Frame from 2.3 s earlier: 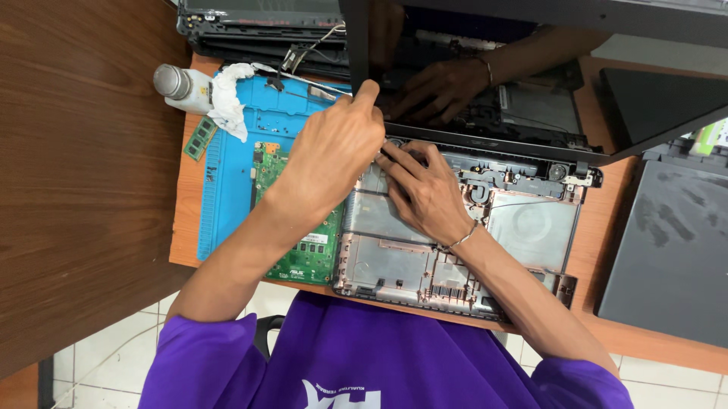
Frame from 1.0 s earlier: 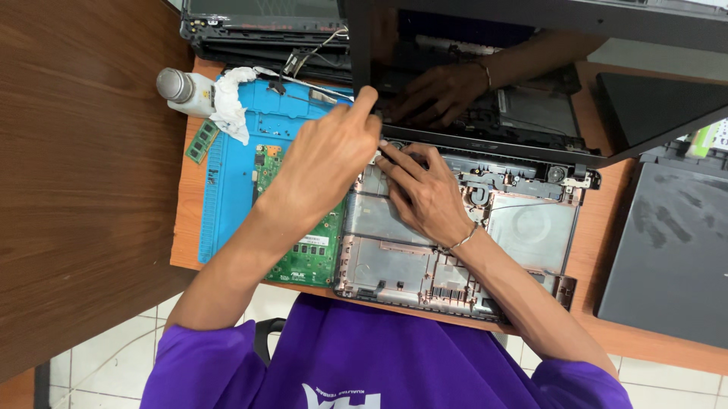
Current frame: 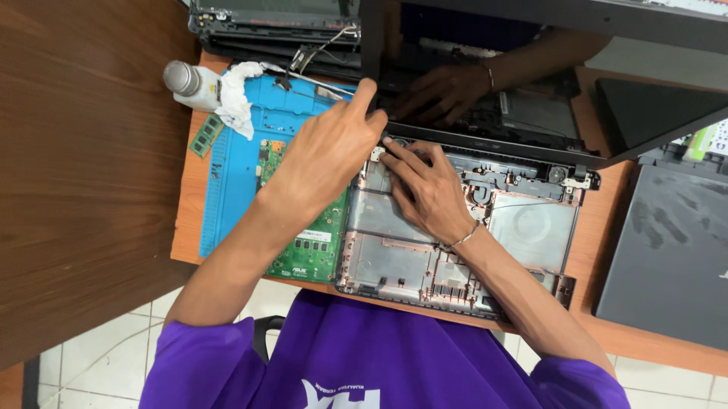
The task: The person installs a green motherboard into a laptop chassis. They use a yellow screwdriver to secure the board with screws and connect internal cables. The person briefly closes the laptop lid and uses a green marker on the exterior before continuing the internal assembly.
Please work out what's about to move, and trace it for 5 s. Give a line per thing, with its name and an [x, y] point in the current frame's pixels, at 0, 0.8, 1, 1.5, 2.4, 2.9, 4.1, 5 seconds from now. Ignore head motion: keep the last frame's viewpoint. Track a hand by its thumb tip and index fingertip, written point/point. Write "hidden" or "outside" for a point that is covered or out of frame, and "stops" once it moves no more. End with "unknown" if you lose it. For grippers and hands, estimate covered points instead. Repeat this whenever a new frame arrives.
yellow-green screwdriver: hidden hidden hidden hidden [244, 143] [246, 142] [361, 154] [360, 161]
left hand: [354, 136]/[354, 132] [356, 135]/[351, 126] [364, 133]/[351, 126] [355, 140]/[340, 130] [232, 146]/[228, 142] [229, 145]/[226, 143] [370, 171]/[350, 146] [368, 165]/[354, 149]
right hand: [394, 181]/[385, 155] [393, 183]/[384, 154] [393, 183]/[383, 154] [392, 181]/[384, 153] [309, 160]/[293, 132] [295, 155]/[285, 125] [554, 165]/[596, 162] [645, 143]/[619, 156]

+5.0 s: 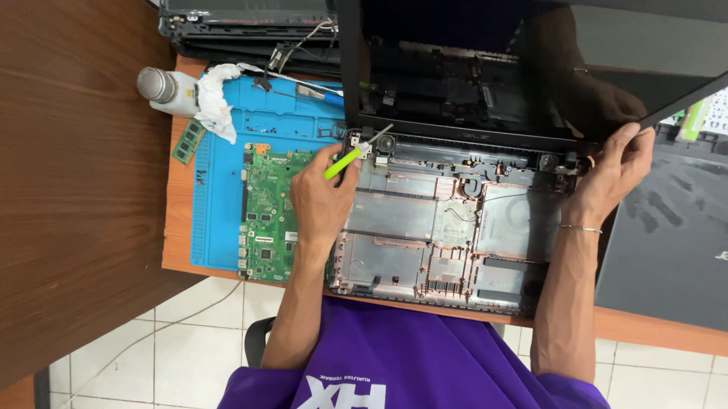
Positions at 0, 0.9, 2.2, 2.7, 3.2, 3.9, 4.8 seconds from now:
yellow-green screwdriver: [350, 157] [346, 156] [209, 206] [208, 220] stops
green motherboard: [284, 215] [284, 215] [284, 215] [284, 215] [284, 211] [281, 214] [384, 239]
left hand: [358, 161]/[343, 145] [358, 160]/[339, 138] [216, 217]/[210, 211] [218, 224]/[208, 220] [251, 229]/[231, 224] [227, 228]/[231, 221] [324, 241]/[335, 236]
right hand: [637, 123]/[612, 137] [652, 129]/[618, 128] [479, 154]/[488, 157] [314, 177]/[309, 149] [319, 181]/[314, 139] [323, 185]/[316, 141] [433, 207]/[426, 182]

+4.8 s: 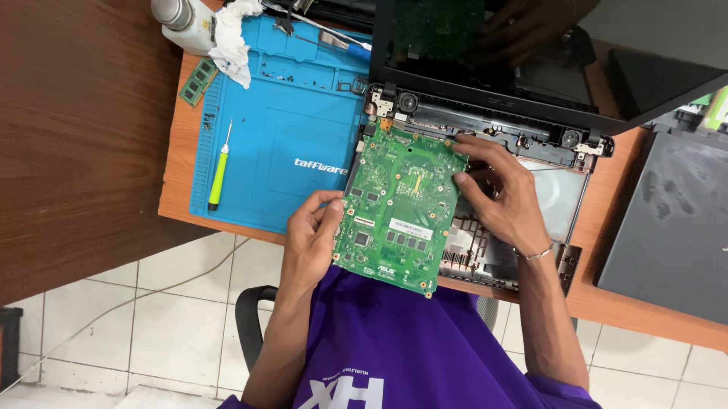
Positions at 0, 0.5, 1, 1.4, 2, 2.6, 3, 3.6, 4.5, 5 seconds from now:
green motherboard: [402, 207] [405, 205] [403, 202] [402, 198] [408, 192] [406, 190] [406, 190] [397, 190] stops
left hand: [339, 203]/[349, 199] [343, 205]/[352, 201] [343, 205]/[353, 202] [345, 196]/[349, 192] [368, 271]/[364, 204] [360, 260]/[359, 205] [360, 261]/[357, 204] [338, 228]/[344, 194] [349, 201]/[337, 172] [416, 213]/[419, 164]
right hand: [459, 175]/[454, 148] [457, 192]/[443, 159] [457, 187]/[440, 156] [457, 189]/[439, 152] [464, 185]/[445, 146] [462, 184]/[447, 152] [459, 186]/[446, 153] [463, 187]/[442, 157] [478, 186]/[477, 152] [471, 197]/[473, 184]

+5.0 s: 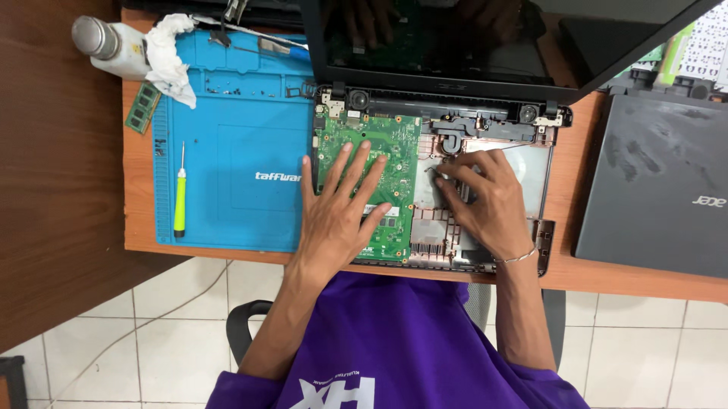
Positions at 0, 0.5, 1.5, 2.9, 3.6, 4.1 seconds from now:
left hand: [389, 207]/[383, 158] [408, 213]/[398, 165] [398, 133]/[402, 122] [374, 182]/[380, 159] [353, 185]/[356, 158] [350, 170]/[350, 139]
right hand: [441, 183]/[441, 169] [441, 155]/[445, 138] [425, 134]/[425, 120] [424, 135]/[426, 125] [418, 167]/[427, 123] [419, 171]/[427, 120]

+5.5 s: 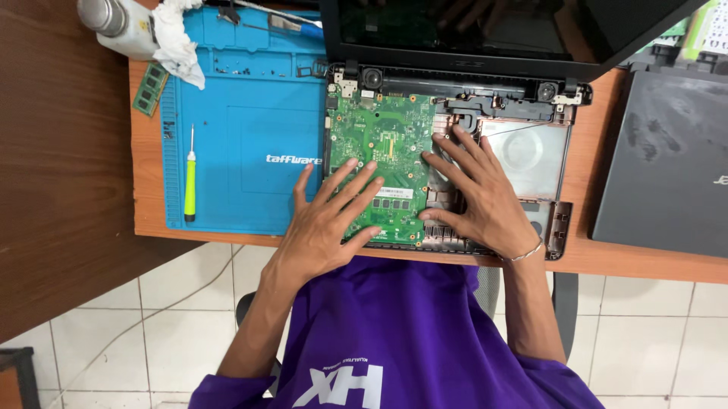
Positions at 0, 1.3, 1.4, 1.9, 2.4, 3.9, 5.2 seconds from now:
yellow-green screwdriver: [191, 176] [191, 176] [191, 176] [191, 176] [195, 168] [303, 154] [325, 139]
left hand: [378, 232]/[379, 183] [362, 141]/[355, 101] [363, 142]/[355, 101] [258, 152]/[245, 132] [207, 169]/[196, 167] [308, 160]/[304, 155] [331, 149]/[326, 138]
right hand: [419, 221]/[425, 155] [407, 182]/[417, 129] [396, 168]/[402, 114] [366, 138]/[360, 91] [362, 136]/[354, 94] [367, 142]/[365, 111] [377, 136]/[375, 123]

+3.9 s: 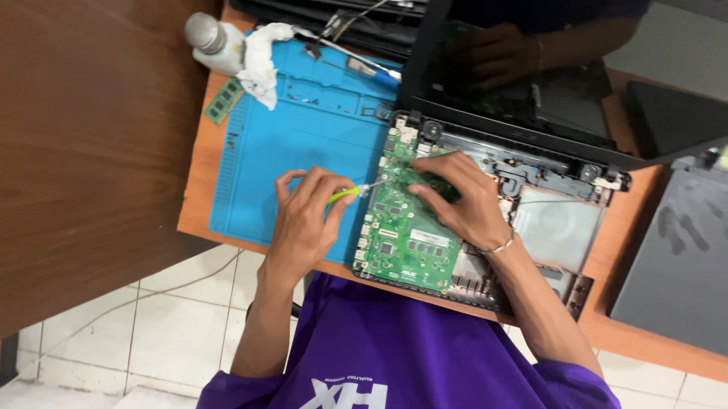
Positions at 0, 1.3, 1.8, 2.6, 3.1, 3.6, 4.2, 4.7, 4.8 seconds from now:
yellow-green screwdriver: [350, 192] [382, 185] [384, 184] [379, 159] [401, 138] [405, 132] [409, 125] hidden hidden
left hand: [351, 196]/[349, 191] [378, 192]/[376, 182] [381, 191]/[379, 182] [364, 169]/[368, 155] [382, 143]/[378, 137] [384, 148]/[393, 143] stops
right hand: [410, 190]/[415, 162] [420, 185]/[420, 174] [422, 187]/[423, 173] [424, 179]/[435, 148] [421, 182]/[418, 159] stops

